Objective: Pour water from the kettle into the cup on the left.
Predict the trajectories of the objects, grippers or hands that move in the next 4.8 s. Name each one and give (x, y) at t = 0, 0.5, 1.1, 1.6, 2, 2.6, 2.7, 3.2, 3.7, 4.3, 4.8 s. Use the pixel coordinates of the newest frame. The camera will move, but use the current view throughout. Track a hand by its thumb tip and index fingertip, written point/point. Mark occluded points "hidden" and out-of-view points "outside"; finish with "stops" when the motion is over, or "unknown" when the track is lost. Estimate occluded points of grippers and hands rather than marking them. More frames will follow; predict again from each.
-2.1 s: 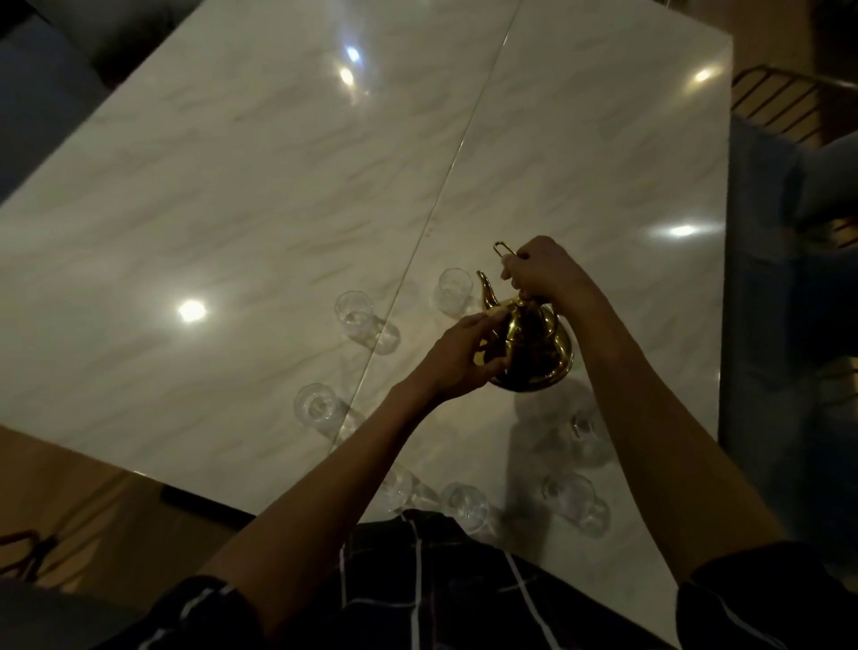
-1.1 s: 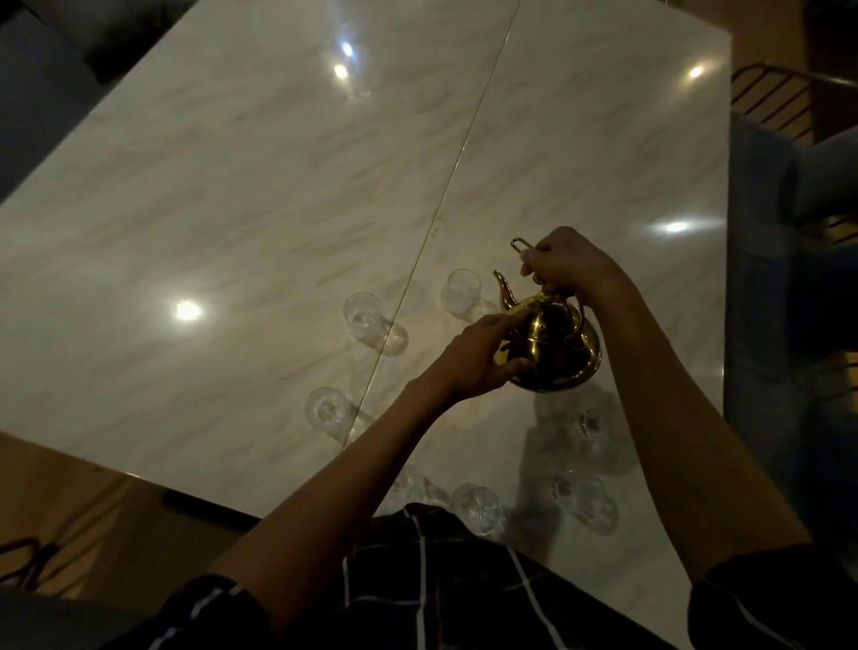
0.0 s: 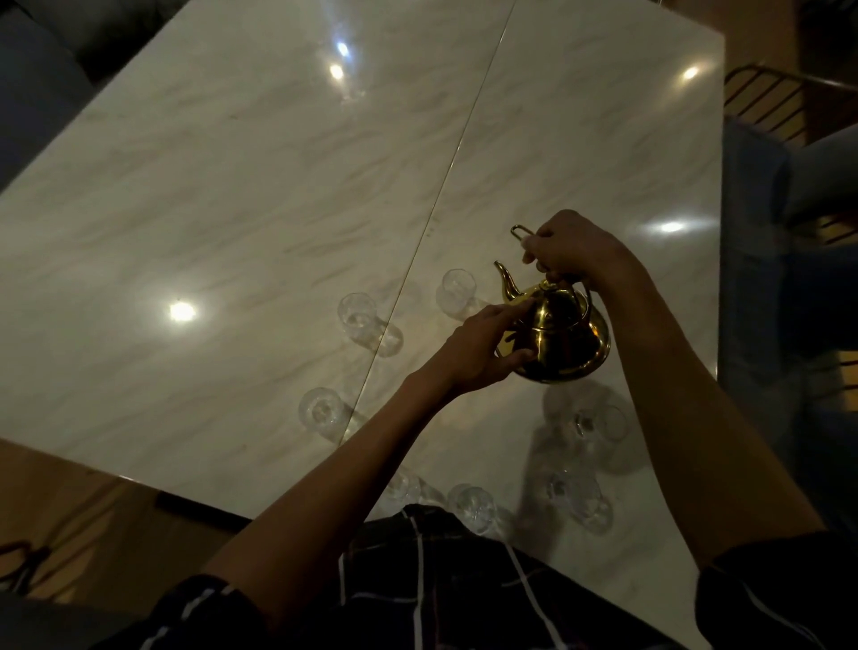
gold metal kettle: (558, 332) (558, 332) (559, 334) (556, 336) (553, 338) (536, 345) (532, 348) (481, 361) (452, 359) (456, 356) (460, 354)
left hand: (529, 352)/(528, 298) (529, 351)/(529, 298) (528, 352)/(530, 300) (527, 353)/(528, 301) (525, 355)/(525, 304) (517, 361)/(519, 316) (512, 365)/(513, 318) (468, 378)/(459, 325) (430, 373)/(415, 321) (439, 376)/(420, 317) (442, 375)/(420, 315)
right hand: (527, 239)/(525, 257) (527, 240)/(526, 259) (528, 241)/(526, 259) (526, 245)/(524, 262) (523, 247)/(522, 264) (521, 258)/(517, 276) (517, 263)/(511, 280) (448, 286)/(445, 303) (391, 286)/(402, 298) (391, 278)/(403, 289) (393, 275)/(403, 285)

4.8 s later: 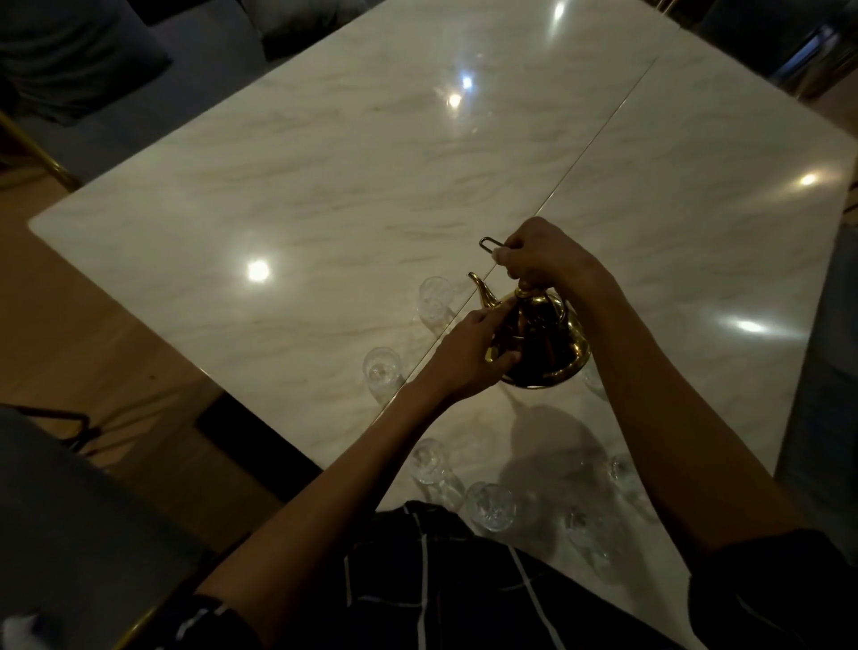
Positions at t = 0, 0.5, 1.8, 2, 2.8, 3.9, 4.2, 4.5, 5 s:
gold metal kettle: (538, 339) (544, 337) (538, 339) (536, 340) (533, 341) (512, 343) (502, 355) (495, 386) (493, 419)
left hand: (516, 353)/(511, 296) (520, 350)/(515, 291) (516, 352)/(510, 296) (515, 351)/(508, 297) (512, 353)/(508, 299) (494, 352)/(495, 304) (483, 364)/(483, 319) (470, 393)/(465, 345) (476, 438)/(457, 386)
right hand: (499, 252)/(503, 266) (502, 248)/(507, 261) (500, 254)/(502, 265) (500, 254)/(502, 267) (496, 255)/(500, 267) (485, 262)/(487, 276) (469, 281)/(470, 292) (449, 320)/(452, 332) (428, 356)/(434, 359)

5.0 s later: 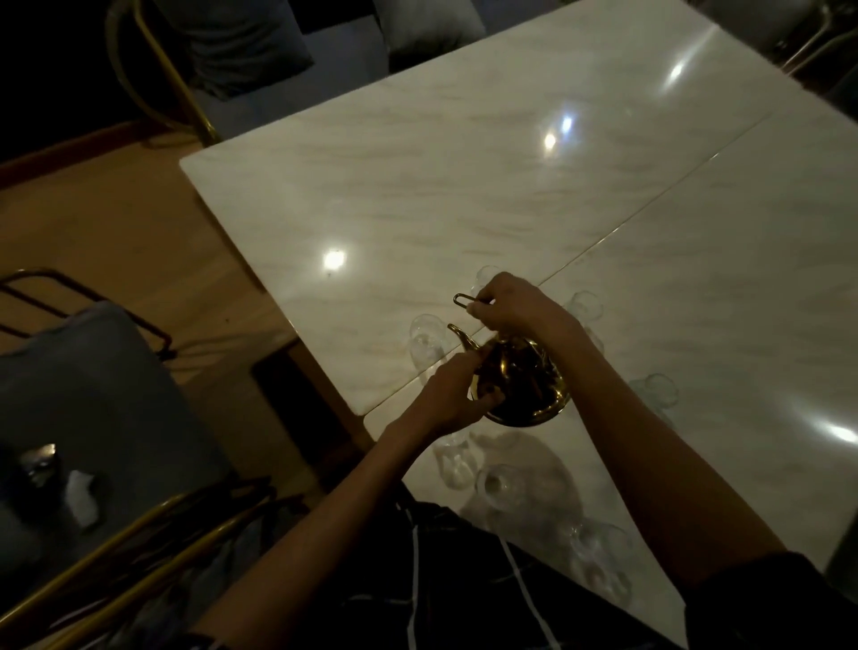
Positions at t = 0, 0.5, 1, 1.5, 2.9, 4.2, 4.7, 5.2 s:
gold metal kettle: (520, 379) (528, 376) (532, 370) (532, 374) (526, 377) (526, 373) (522, 377) (525, 402)
left hand: (500, 394)/(493, 346) (495, 380)/(497, 337) (503, 384)/(500, 326) (503, 387)/(500, 329) (497, 388)/(497, 334) (499, 384)/(499, 329) (496, 386)/(494, 336) (472, 389)/(486, 362)
right hand: (473, 304)/(478, 313) (474, 296)/(480, 306) (478, 290)/(482, 298) (477, 294)/(481, 303) (470, 299)/(476, 308) (472, 296)/(478, 305) (471, 301)/(477, 312) (483, 331)/(484, 335)

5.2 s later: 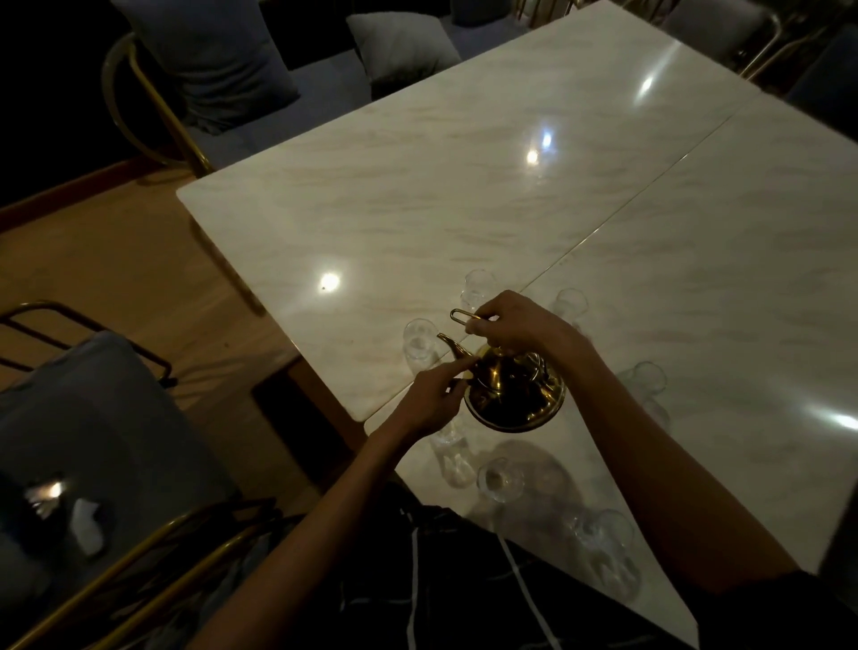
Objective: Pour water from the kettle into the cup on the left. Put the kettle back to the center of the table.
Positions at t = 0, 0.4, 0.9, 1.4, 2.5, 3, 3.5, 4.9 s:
gold metal kettle: (513, 387) (544, 443) (560, 495) (563, 489) (558, 435) (535, 390) (532, 382) (541, 372)
left hand: (463, 379)/(475, 353) (509, 450)/(507, 408) (528, 510)/(521, 456) (533, 505)/(520, 445) (559, 454)/(546, 391) (521, 401)/(528, 355) (517, 399)/(534, 368) (519, 397)/(530, 371)
right hand: (469, 322)/(471, 327) (494, 376)/(495, 380) (500, 422)/(504, 426) (500, 415)/(505, 418) (554, 359)/(544, 376) (556, 339)/(546, 347) (559, 361)/(541, 366) (584, 350)/(563, 373)

